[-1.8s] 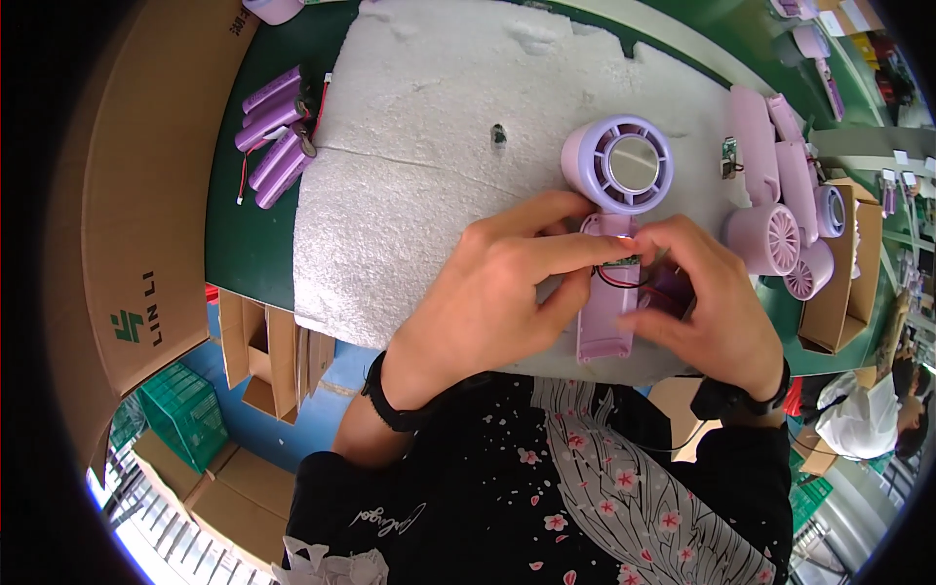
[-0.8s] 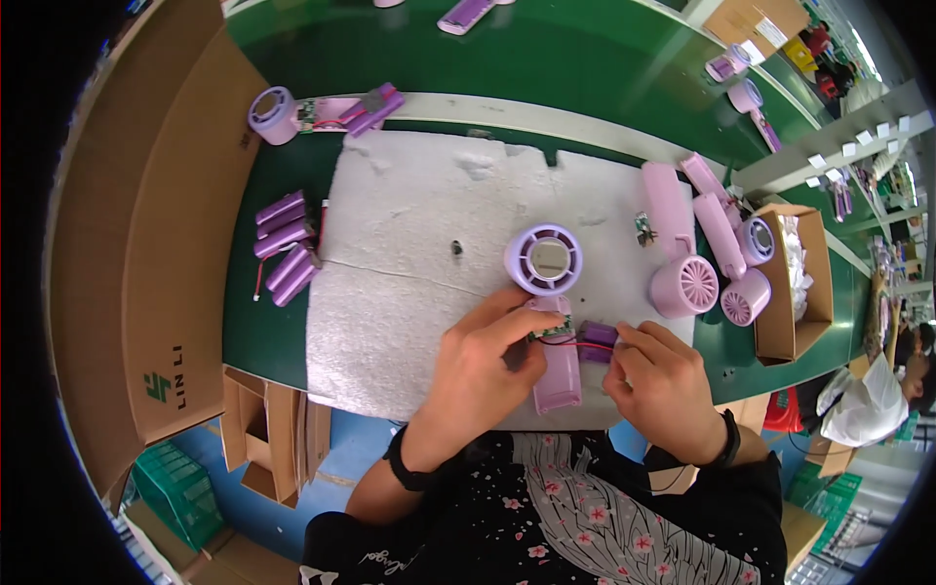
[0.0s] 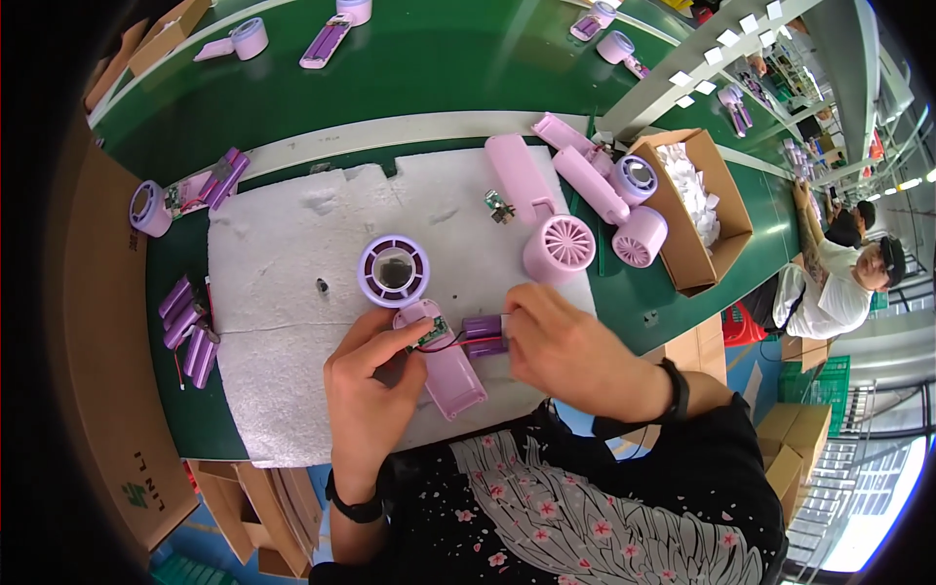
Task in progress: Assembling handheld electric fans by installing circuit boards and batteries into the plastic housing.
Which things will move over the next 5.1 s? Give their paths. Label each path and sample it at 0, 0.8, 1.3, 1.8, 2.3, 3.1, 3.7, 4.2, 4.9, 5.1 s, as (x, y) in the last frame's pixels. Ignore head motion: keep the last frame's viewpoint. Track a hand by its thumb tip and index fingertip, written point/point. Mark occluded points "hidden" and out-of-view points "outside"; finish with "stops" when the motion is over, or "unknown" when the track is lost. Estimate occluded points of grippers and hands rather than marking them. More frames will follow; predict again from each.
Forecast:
pink and lavender fan housing: (415, 310) (414, 315) (415, 318) (417, 316) (415, 316) (431, 307) (434, 304) (436, 299) (428, 304) (427, 309)
purple battery pack: (486, 335) (494, 341) (512, 397) (499, 410) (474, 394) (485, 377) (473, 374) (470, 370) (459, 376) (459, 381)
small green circuit board: (430, 332) (448, 327) (455, 327) (457, 323) (455, 324) (457, 323) (457, 320) hidden hidden hidden
left hand: (413, 361)/(421, 323) (425, 354)/(438, 315) (441, 354)/(445, 314) (443, 356)/(450, 314) (439, 351)/(449, 314) (446, 349)/(454, 315) (447, 350)/(452, 315) (467, 382)/(458, 312) stops
right hand: (525, 346)/(522, 337) (509, 367)/(462, 306) (553, 436)/(466, 346) (531, 431)/(467, 385) (513, 418)/(459, 369) (527, 409)/(487, 364) (516, 405)/(504, 372) (513, 399)/(483, 350) (476, 343)/(462, 326) (472, 355)/(463, 342)

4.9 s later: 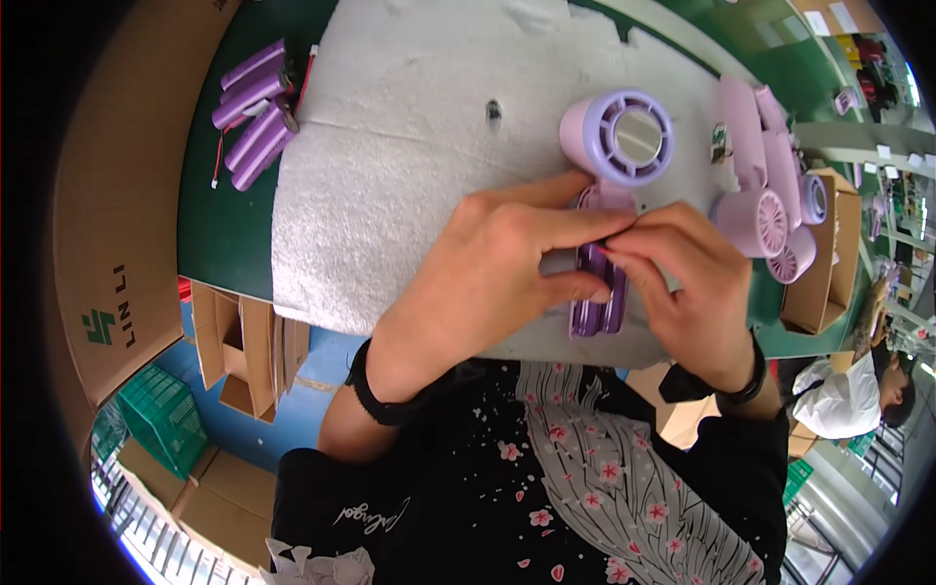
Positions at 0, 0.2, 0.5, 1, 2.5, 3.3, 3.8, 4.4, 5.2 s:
pink and lavender fan housing: (610, 195) (607, 198) (609, 202) (617, 140) (794, 23) stops
purple battery pack: (598, 292) (596, 298) (596, 305) (602, 234) (788, 38) stops
pink and lavender fan housing: hidden hidden hidden hidden (624, 180) (618, 238) (616, 192) (595, 190) (603, 205)
purple battery pack: (260, 148) (260, 148) (260, 148) (260, 148) (260, 148) (280, 228) (677, 247) (624, 278) (641, 273)
small green circuit board: hidden hidden hidden hidden hidden hidden (583, 230) (560, 249) (570, 239)
left hand: (590, 296)/(623, 213) (591, 297)/(624, 222) (590, 300)/(621, 226) (595, 279)/(615, 188) (607, 214)/(605, 162) (596, 231)/(604, 201) (582, 255)/(591, 223) (539, 255)/(551, 239) (555, 257)/(569, 226)
right hand: (615, 261)/(619, 237) (605, 272)/(611, 255) (605, 293)/(612, 264) (611, 298)/(622, 209) (658, 160)/(611, 122) (416, 248)/(362, 145) (641, 285)/(667, 208) (584, 250)/(604, 255) (583, 259)/(619, 256)

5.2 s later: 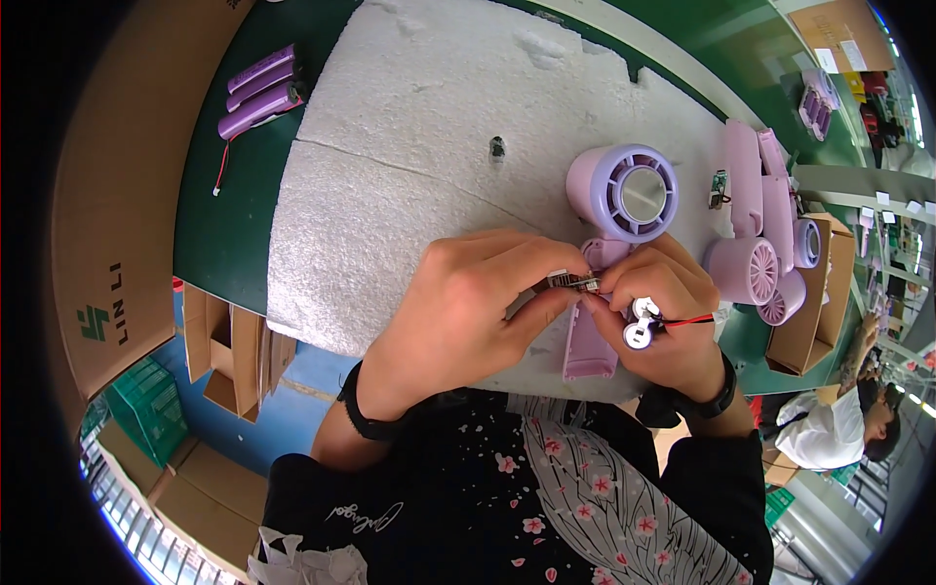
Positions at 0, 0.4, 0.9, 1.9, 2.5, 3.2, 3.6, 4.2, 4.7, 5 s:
purple battery pack: (642, 322) (652, 324) (642, 325) (662, 312) (659, 303) (667, 298) (661, 300) (668, 302) (650, 315) (651, 307)
small green circuit board: (573, 281) (572, 285) (569, 297) (554, 298) (563, 296) (567, 289) (568, 287) (587, 289) (603, 290) (610, 287)
left hand: (557, 297)/(573, 269) (564, 306)/(574, 277) (556, 315)/(587, 291) (546, 323)/(571, 302) (575, 323)/(578, 296) (559, 319)/(595, 268) (561, 323)/(577, 274) (563, 313)/(594, 272) (566, 310)/(608, 265) (562, 301)/(595, 270)
right hand: (584, 299)/(621, 301) (593, 299)/(628, 302) (593, 306)/(620, 312) (602, 319)/(636, 279) (585, 328)/(602, 281) (603, 312)/(603, 293) (594, 312)/(601, 299) (604, 311)/(611, 300) (595, 303)/(621, 269) (595, 300)/(623, 264)

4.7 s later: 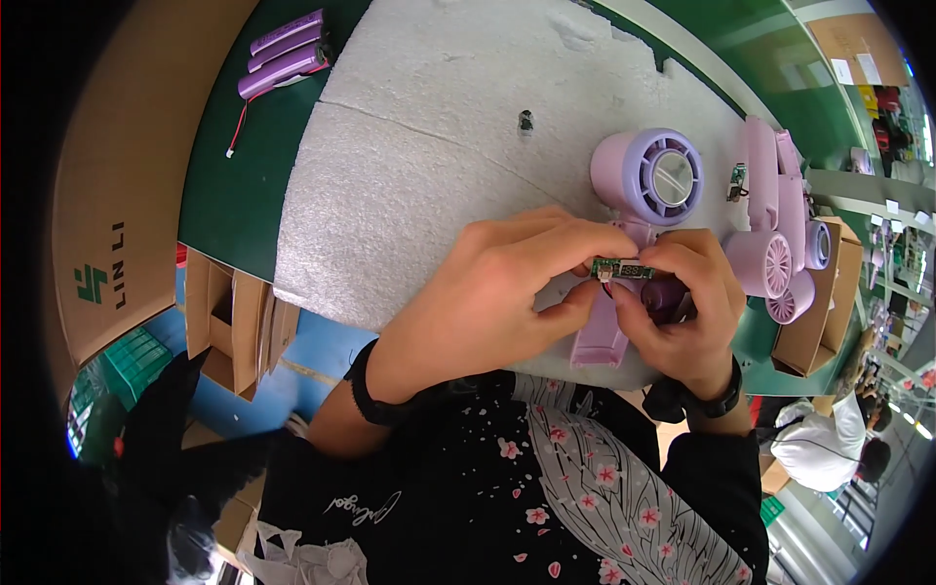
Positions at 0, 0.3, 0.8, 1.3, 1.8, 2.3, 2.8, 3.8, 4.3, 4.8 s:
pink and lavender fan housing: (632, 231) (628, 231) (627, 230) (633, 229) (630, 235) (613, 231) (563, 221) (541, 202) (550, 207) (549, 204)
purple battery pack: (665, 298) (667, 290) (665, 283) (683, 281) (679, 295) (640, 288) (602, 283) (588, 255) (596, 264) (592, 262)
small green circuit board: (622, 269) (629, 266) (630, 260) (633, 254) (625, 265) (612, 256) (563, 250) (541, 228) stops
left hand: (583, 289)/(629, 243) (580, 279)/(616, 248) (582, 277)/(616, 252) (600, 275)/(632, 232) (594, 284)/(635, 234) (585, 268)/(624, 236) (516, 265)/(562, 239) (497, 248)/(542, 219) (504, 250)/(546, 223) (504, 252)/(539, 223)
right hand: (611, 284)/(641, 248) (611, 281)/(644, 243) (614, 278)/(633, 236) (638, 268)/(653, 239) (640, 275)/(650, 254) (616, 265)/(630, 244) (610, 288)/(631, 272) (603, 314)/(618, 293) (611, 302)/(623, 287) (609, 291)/(624, 267)

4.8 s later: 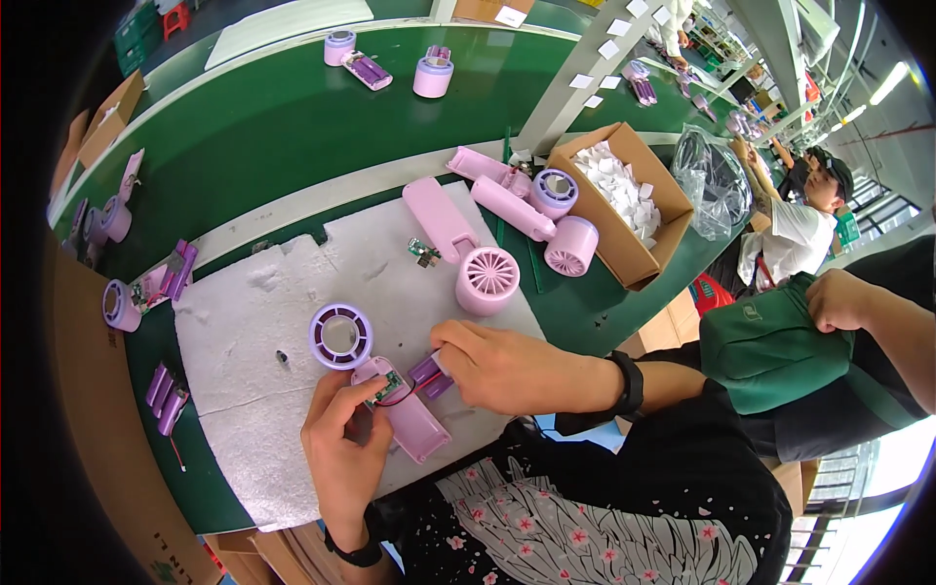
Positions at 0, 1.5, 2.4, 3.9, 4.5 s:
purple battery pack: (434, 374) (433, 374) (421, 378) (414, 436) (398, 428)
small green circuit board: (385, 386) (368, 391) (409, 387) (421, 376) (423, 376)
left hand: (379, 416)/(376, 385) (361, 422)/(362, 390) (396, 413)/(398, 381) (417, 409)/(413, 370) (421, 412)/(420, 373)
right hand: (465, 379)/(455, 358) (450, 384)/(447, 370) (470, 389)/(431, 355) (490, 454)/(435, 408) (499, 447)/(462, 416)

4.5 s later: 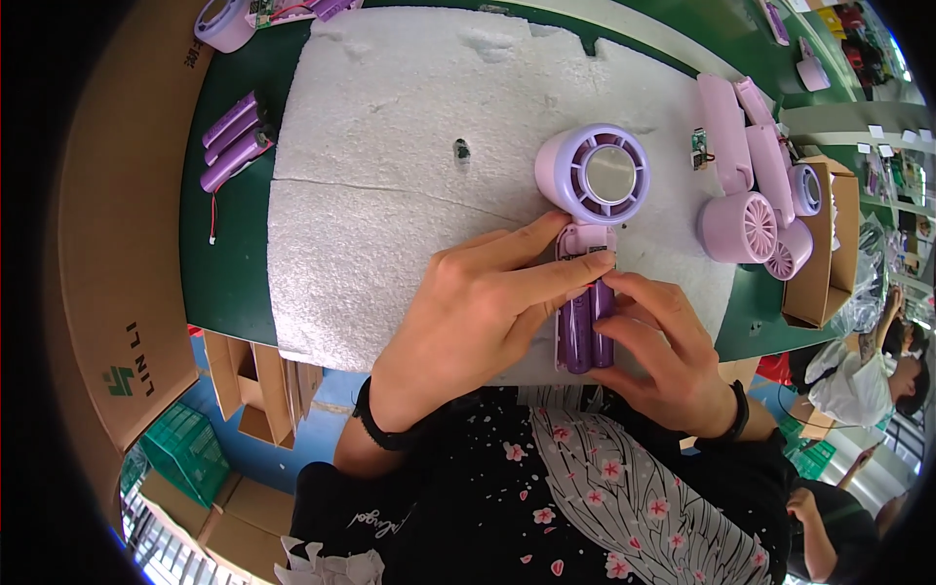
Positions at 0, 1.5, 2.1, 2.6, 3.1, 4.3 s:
pink and lavender fan housing: (588, 231) outside outside outside stops
purple battery pack: (588, 325) hidden hidden outside stops
pink and lavender fan housing: hidden outside outside (594, 176) (593, 188) (599, 231)
purple battery pack: (235, 158) (235, 158) (235, 158) (235, 158) (260, 158) (616, 330)
small green circuit board: hidden hidden hidden (584, 211) hidden (564, 272)
left hand: (564, 293)/(600, 253) (585, 268)/(592, 225) (600, 251)/(594, 196) (593, 231)/(585, 171) (582, 229)/(581, 196) (561, 299)/(562, 267)
right hand: (597, 368)/(604, 323) outside outside (531, 135)/(469, 96) (330, 140)/(327, 101) (592, 277)/(616, 284)

